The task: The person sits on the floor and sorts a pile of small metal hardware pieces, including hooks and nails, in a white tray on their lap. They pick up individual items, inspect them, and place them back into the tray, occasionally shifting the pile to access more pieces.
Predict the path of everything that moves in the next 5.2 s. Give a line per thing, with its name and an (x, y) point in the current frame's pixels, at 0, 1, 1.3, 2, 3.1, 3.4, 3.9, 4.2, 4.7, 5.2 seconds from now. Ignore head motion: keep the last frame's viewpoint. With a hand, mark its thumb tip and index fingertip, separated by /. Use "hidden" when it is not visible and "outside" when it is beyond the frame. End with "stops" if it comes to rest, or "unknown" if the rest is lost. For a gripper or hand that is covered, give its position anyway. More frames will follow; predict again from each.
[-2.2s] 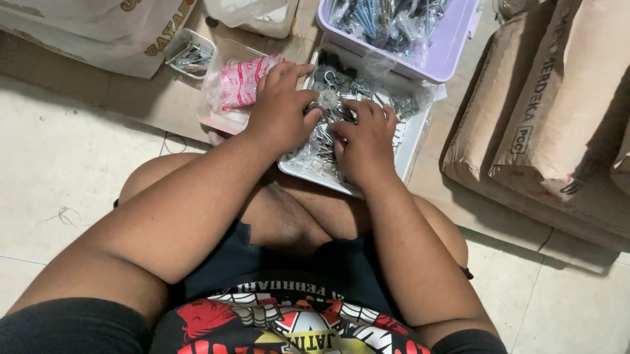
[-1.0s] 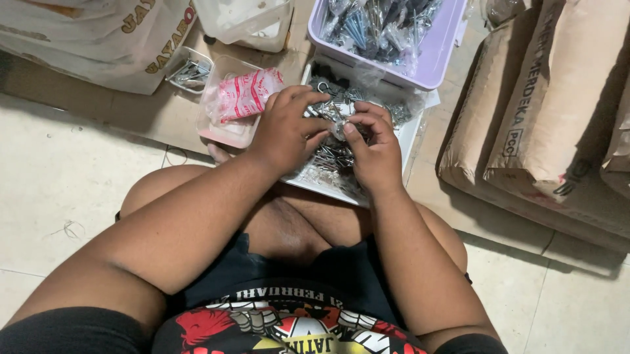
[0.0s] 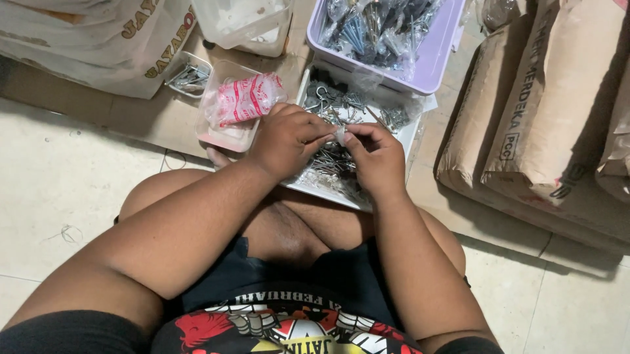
small clear plastic pouch: (340, 136) (326, 110) (318, 107) (318, 109) (338, 132) (335, 134) (339, 130) (337, 130) (330, 124) (320, 115)
left hand: (329, 136)/(333, 132) (311, 126)/(313, 117) (304, 120)/(305, 114) (309, 116)/(309, 118) (328, 136)/(327, 134) (327, 137)/(326, 134) (327, 132)/(328, 129) (325, 131)/(327, 129) (320, 134)/(321, 121) (309, 125)/(309, 113)
right hand: (346, 139)/(349, 130) (391, 129)/(395, 119) (375, 157)/(375, 146) (332, 148)/(342, 136) (350, 128)/(351, 121) (343, 134)/(342, 125) (346, 137)/(345, 116) (333, 141)/(336, 125) (368, 129)/(369, 112) (375, 160)/(373, 148)

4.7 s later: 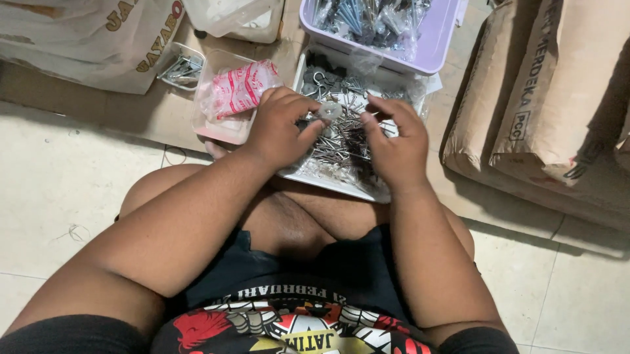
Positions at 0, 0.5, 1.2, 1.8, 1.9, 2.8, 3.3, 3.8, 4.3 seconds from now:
small clear plastic pouch: (330, 111) (319, 103) (321, 111) (324, 113) (324, 113) (325, 117) (332, 123) (330, 127) (330, 132)
left hand: (320, 123)/(320, 109) (308, 114)/(308, 101) (311, 120)/(311, 106) (311, 119)/(312, 108) (311, 120)/(313, 108) (314, 120)/(316, 111) (321, 127)/(321, 117) (322, 128)/(320, 122) (326, 131)/(323, 125)
right hand: (369, 115)/(369, 97) (379, 148)/(376, 135) (362, 141)/(357, 126) (358, 136)/(358, 132) (356, 139)/(355, 134) (354, 143)/(356, 140) (359, 125)/(361, 121) (339, 128)/(341, 124) (336, 131)/(338, 127)

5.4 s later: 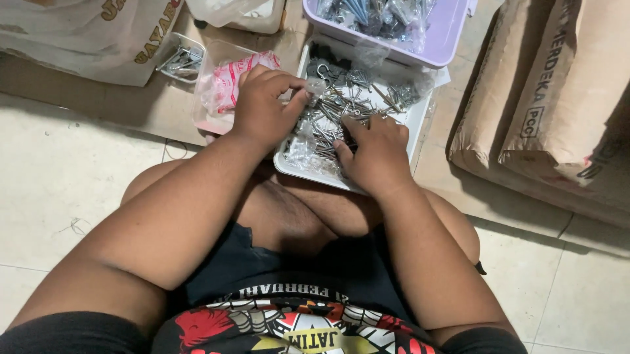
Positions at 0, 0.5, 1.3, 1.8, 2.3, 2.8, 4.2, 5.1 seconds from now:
small clear plastic pouch: (315, 88) (319, 94) (324, 101) (339, 122) (333, 117) (334, 117) (325, 106) (314, 97)
left hand: (307, 93)/(306, 86) (308, 97)/(308, 91) (315, 104)/(315, 96) (327, 124)/(328, 116) (323, 121)/(323, 113) (320, 120)/(322, 113) (314, 110)/(314, 108) (307, 104)/(303, 102)
right hand: (338, 146)/(347, 122) (360, 147)/(370, 122) (357, 159)/(369, 133) (356, 156)/(370, 129) (366, 152)/(383, 133) (372, 170)/(383, 150) (374, 142)/(376, 144) (346, 155)/(349, 154)

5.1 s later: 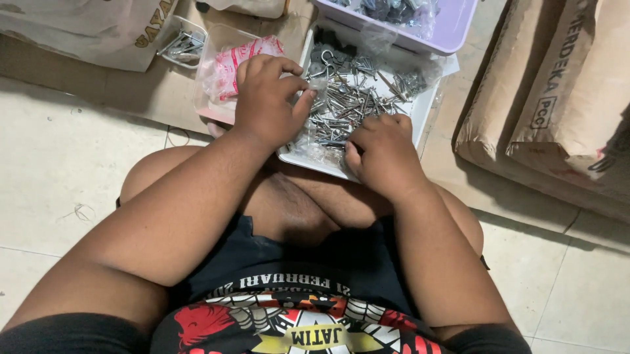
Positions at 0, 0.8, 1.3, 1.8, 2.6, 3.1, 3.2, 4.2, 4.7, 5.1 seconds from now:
crumpled clear plastic bag: (300, 142) (300, 142) (300, 142) (300, 142) (306, 152) (398, 73) stops
clear plastic bag of small hardware: (328, 157) (328, 157) (328, 157) (328, 157) (328, 157) (328, 157) (323, 152) (380, 118) (403, 95) (392, 85)
right hand: (349, 147)/(352, 147) (375, 129)/(379, 131) (335, 131)/(344, 130) (322, 143)/(326, 127) (324, 139)/(329, 134) (368, 128)/(376, 112) (341, 159)/(344, 145) (399, 113)/(399, 111) (432, 87)/(435, 85) (412, 88)/(429, 67)

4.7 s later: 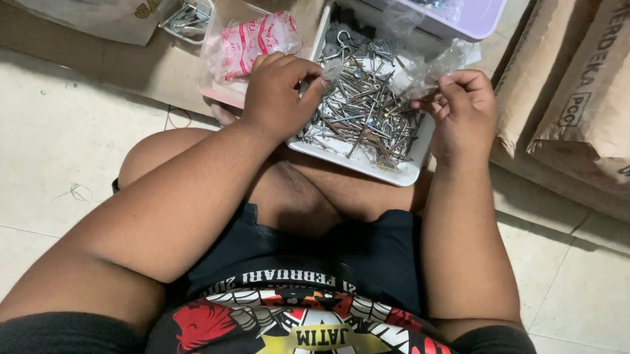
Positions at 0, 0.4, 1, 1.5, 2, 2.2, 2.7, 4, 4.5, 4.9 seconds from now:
small clear plastic pouch: (332, 72) (331, 68) (333, 66) (333, 66) (340, 72) (347, 81) (352, 92) (349, 93) (341, 73) (336, 67)
clear plastic bag of small hardware: (418, 87) (408, 72) stops
left hand: (320, 83)/(316, 75) (316, 80)/(316, 72) (319, 79)/(317, 70) (316, 73)/(318, 71) (324, 84)/(325, 76) (331, 90)/(331, 82) (337, 99)/(339, 91) (334, 97)/(335, 89) (326, 82)/(327, 73) (319, 75)/(322, 70)
right hand: (448, 80)/(452, 78) (428, 80)/(448, 58) (319, 144)/(314, 131) (316, 143)/(311, 130) (332, 132)/(333, 120) (374, 94)/(373, 84) (364, 90)/(366, 79) (351, 107)/(355, 85) (347, 112)/(348, 99) (323, 148)/(319, 132)

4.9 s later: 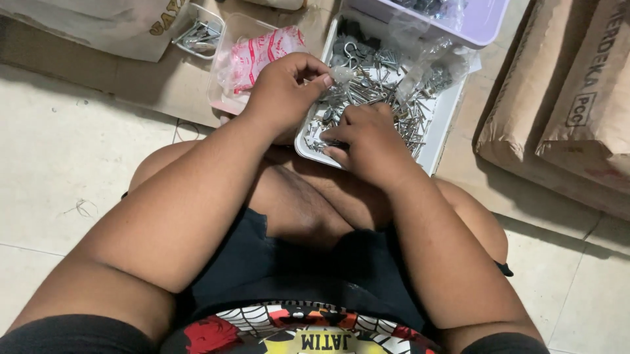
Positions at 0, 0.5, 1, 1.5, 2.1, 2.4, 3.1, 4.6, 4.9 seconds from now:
small clear plastic pouch: (341, 76) (347, 83) (357, 99) (360, 103) (354, 107) (358, 103) (362, 100) (334, 75) (336, 68)
left hand: (324, 84)/(327, 79) (330, 90)/(331, 86) (341, 102)/(345, 95) (343, 105)/(346, 99) (343, 108)/(347, 102) (344, 106)/(345, 98) (351, 113)/(353, 97) (321, 87)/(319, 78) (322, 85)/(319, 75)
right hand: (330, 155)/(326, 140) (334, 143)/(337, 139) (385, 92)/(387, 88) (372, 97)/(376, 92) (362, 107)/(361, 100) (366, 112)/(361, 95) (370, 108)/(373, 97) (343, 142)/(344, 117) (346, 141)/(337, 123)

